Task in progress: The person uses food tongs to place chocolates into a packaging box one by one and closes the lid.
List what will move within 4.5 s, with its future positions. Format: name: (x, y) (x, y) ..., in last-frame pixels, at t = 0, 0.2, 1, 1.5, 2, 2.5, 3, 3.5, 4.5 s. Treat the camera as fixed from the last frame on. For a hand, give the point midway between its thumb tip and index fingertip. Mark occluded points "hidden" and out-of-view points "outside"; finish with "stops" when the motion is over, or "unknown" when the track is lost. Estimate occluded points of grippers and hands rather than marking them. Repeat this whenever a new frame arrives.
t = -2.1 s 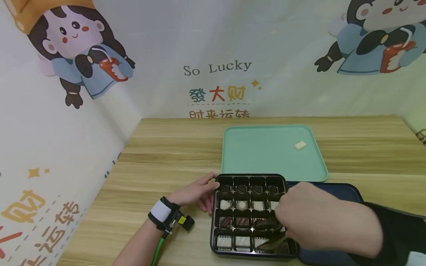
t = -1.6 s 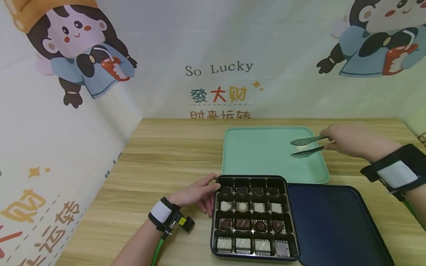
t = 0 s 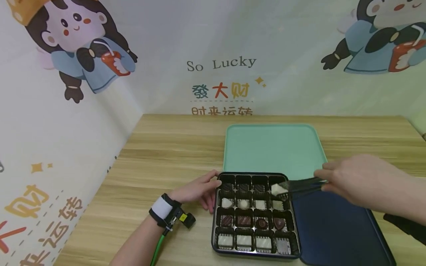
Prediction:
metal food tongs: (310, 185) (307, 221) hidden hidden (314, 164) (312, 150) (314, 151) stops
white rectangular chocolate: (278, 189) (278, 227) hidden hidden (283, 244) stops
dark blue square box lid: (337, 223) (337, 223) (337, 223) (337, 223) (337, 223) (337, 223) (337, 223) (337, 223) (358, 228)
left hand: (217, 178) (217, 179) (218, 178) (217, 178) (217, 179) (217, 178) (218, 178) (218, 177) (212, 168)
right hand: (308, 184) (309, 216) (284, 232) (288, 227) (304, 166) (303, 152) (307, 154) (355, 197) (370, 211)

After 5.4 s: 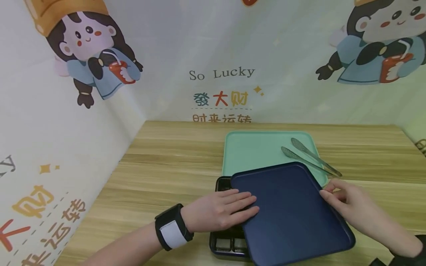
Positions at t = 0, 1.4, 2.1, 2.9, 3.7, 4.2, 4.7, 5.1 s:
dark blue square box lid: (290, 212) (256, 204) (254, 212) stops
left hand: (241, 203) (220, 178) (218, 188) (215, 215) (214, 215) (218, 174) stops
right hand: (310, 189) (278, 184) (270, 191) (276, 223) (279, 224) (269, 180) (267, 182) (265, 180)

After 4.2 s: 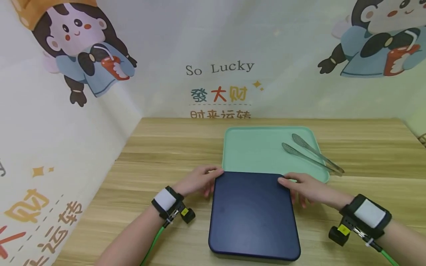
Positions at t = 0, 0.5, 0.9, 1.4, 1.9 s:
left hand: (217, 173) (218, 174) (220, 172) (214, 188) (214, 189)
right hand: (270, 178) (267, 181) (265, 178) (277, 195) (277, 195)

